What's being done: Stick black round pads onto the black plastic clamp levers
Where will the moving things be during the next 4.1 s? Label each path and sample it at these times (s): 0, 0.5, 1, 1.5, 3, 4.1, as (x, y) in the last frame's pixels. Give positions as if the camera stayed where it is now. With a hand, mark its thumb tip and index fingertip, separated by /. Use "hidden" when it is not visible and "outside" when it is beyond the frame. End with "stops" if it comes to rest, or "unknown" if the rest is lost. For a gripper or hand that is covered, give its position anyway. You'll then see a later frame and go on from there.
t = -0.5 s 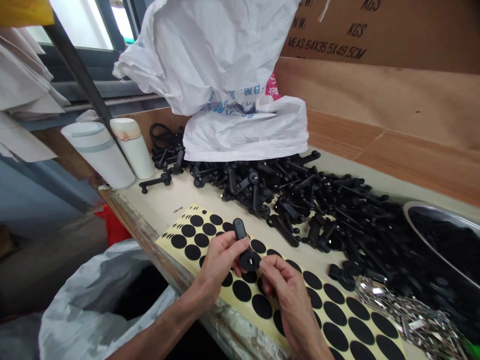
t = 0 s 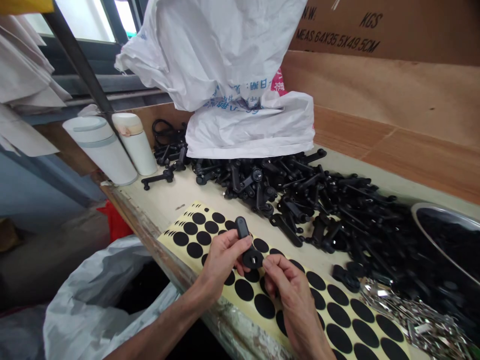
left hand: (254, 236)/(254, 244) (255, 237)/(254, 243) (257, 251)/(254, 238) (255, 254)/(254, 243) (183, 242)/(193, 234) (185, 240)/(189, 229)
right hand: (264, 258)/(265, 274) (264, 257)/(264, 272) (264, 258)/(265, 273) (279, 257)/(275, 248) (216, 236)/(212, 232) (196, 235)/(192, 237)

